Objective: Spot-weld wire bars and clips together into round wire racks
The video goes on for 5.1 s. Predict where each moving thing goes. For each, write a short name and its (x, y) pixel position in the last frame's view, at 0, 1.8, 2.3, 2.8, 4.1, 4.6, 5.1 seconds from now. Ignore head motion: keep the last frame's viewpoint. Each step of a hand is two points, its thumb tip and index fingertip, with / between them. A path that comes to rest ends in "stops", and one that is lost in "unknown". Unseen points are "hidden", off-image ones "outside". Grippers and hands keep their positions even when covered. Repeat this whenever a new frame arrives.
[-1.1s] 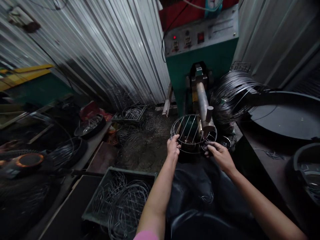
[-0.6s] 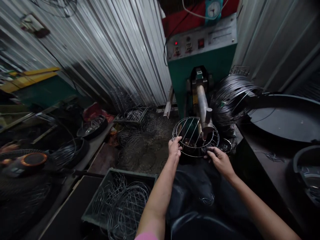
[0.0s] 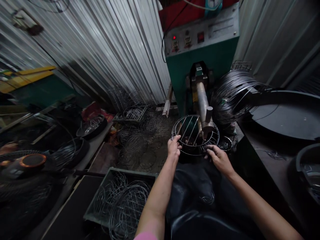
round wire rack: (195, 134) (191, 138) (194, 140) hidden (195, 137) stops

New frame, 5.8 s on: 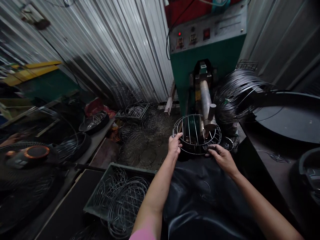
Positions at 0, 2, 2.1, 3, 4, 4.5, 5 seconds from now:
right hand: (208, 148)/(207, 148) (230, 164)/(227, 160) (230, 173)/(228, 171) (208, 147)/(206, 146) (207, 142)/(206, 142) (213, 186)/(213, 186) (216, 184)/(212, 181)

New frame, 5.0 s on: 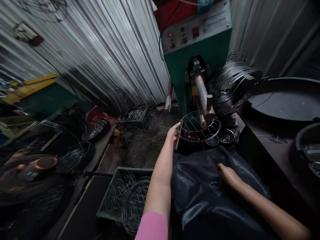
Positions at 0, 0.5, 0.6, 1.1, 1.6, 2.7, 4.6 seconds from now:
left hand: (179, 123)/(179, 127) (185, 125)/(180, 128) (184, 125)/(180, 128) (187, 129)/(182, 132) (186, 133)/(179, 135) (189, 125)/(185, 130) (185, 125)/(181, 127)

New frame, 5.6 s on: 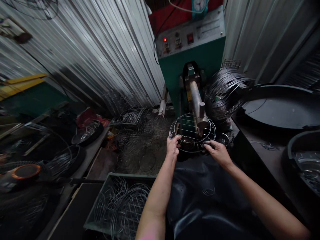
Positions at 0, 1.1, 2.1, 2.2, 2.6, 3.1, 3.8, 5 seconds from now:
round wire rack: (193, 132) (191, 133) (187, 138) (187, 138) (186, 137) (191, 135) (190, 134) (190, 131)
small wire clip: hidden hidden hidden hidden hidden (208, 151) (203, 146) (203, 139)
left hand: (181, 135)/(175, 135) (179, 133)/(176, 136) (173, 138)/(170, 142) unknown
right hand: (203, 144)/(202, 144) (204, 141)/(203, 140) (214, 195)/(213, 199) (217, 195)/(215, 200) (219, 186)/(218, 190) (212, 154)/(209, 152) (203, 147)/(202, 148) (203, 139)/(201, 140)

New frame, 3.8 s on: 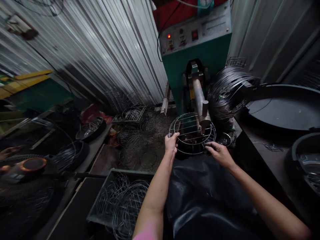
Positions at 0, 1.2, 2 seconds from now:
small wire clip: (205, 145) (205, 138) hidden
right hand: (205, 146)/(204, 147) (204, 138)/(203, 139) (213, 150)/(210, 146)

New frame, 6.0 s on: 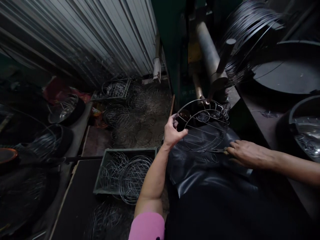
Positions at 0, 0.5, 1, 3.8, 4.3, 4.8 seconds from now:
round wire rack: (200, 125) (195, 123) (193, 120) (201, 113) (202, 115) (204, 113)
slim metal hand tool: (221, 151) (213, 148) (205, 144) hidden hidden hidden
left hand: (187, 129)/(179, 115) (185, 127)/(177, 113) (181, 123)/(175, 109) (188, 118)/(175, 110) (188, 121)/(178, 116) (187, 118)/(183, 124)

